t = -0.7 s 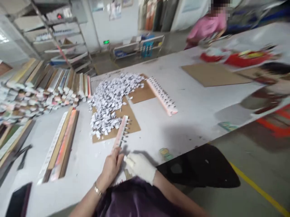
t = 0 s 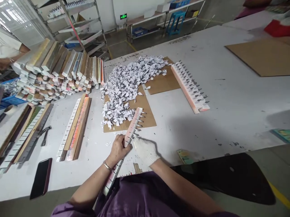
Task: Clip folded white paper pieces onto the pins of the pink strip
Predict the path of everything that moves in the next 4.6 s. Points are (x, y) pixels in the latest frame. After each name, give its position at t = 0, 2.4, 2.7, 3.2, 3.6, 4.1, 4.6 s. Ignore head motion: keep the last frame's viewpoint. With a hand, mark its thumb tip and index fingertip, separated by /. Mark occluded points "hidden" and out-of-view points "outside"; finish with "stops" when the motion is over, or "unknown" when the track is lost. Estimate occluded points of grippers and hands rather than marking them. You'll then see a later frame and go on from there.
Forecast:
pink slotted strip: (126, 142) (126, 137) (126, 144) (127, 144) (128, 142) (127, 146) (126, 149)
left hand: (128, 145)/(127, 140) (129, 147)/(124, 137) (127, 149)/(126, 140) (128, 150)/(127, 141) (128, 151)/(127, 141) (118, 125)/(117, 125) (131, 153)/(127, 150)

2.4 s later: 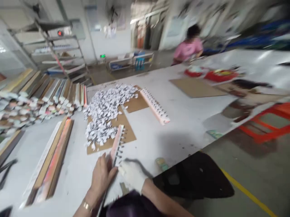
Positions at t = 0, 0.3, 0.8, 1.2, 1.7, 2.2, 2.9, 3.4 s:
pink slotted strip: (111, 159) (112, 167) (113, 166) (114, 165) (114, 169) (112, 171) (114, 168) (113, 168)
folded white paper piece: hidden hidden hidden hidden hidden (116, 174) (124, 178) (119, 174)
left hand: (115, 169)/(109, 159) (113, 173)/(112, 162) (114, 174)/(112, 163) (115, 175)/(113, 163) (103, 147)/(102, 147) (116, 174)/(113, 172) (120, 179)/(112, 167) (115, 178)/(113, 173)

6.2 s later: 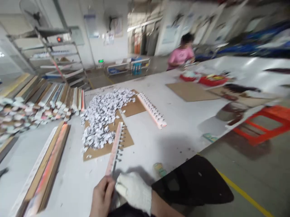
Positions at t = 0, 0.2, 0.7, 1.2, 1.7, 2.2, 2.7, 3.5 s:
pink slotted strip: (109, 172) (110, 173) (113, 163) (115, 161) (114, 163) (112, 158) (111, 163) (115, 160)
folded white paper piece: hidden hidden hidden hidden (104, 155) (101, 164) (115, 182) (116, 180)
left hand: (114, 182)/(114, 191) (115, 183)/(117, 188) (114, 176)/(112, 174) (114, 177)/(113, 170) (102, 157)/(101, 156) (100, 165)/(98, 170) (115, 182)/(115, 189) (113, 184)/(111, 173)
right hand: (119, 187)/(120, 190) (121, 189)/(122, 195) (122, 174)/(123, 176) (122, 173)/(122, 175) (120, 173)/(119, 171) (118, 161)/(119, 155) (117, 182)/(116, 181) (121, 180)/(122, 183)

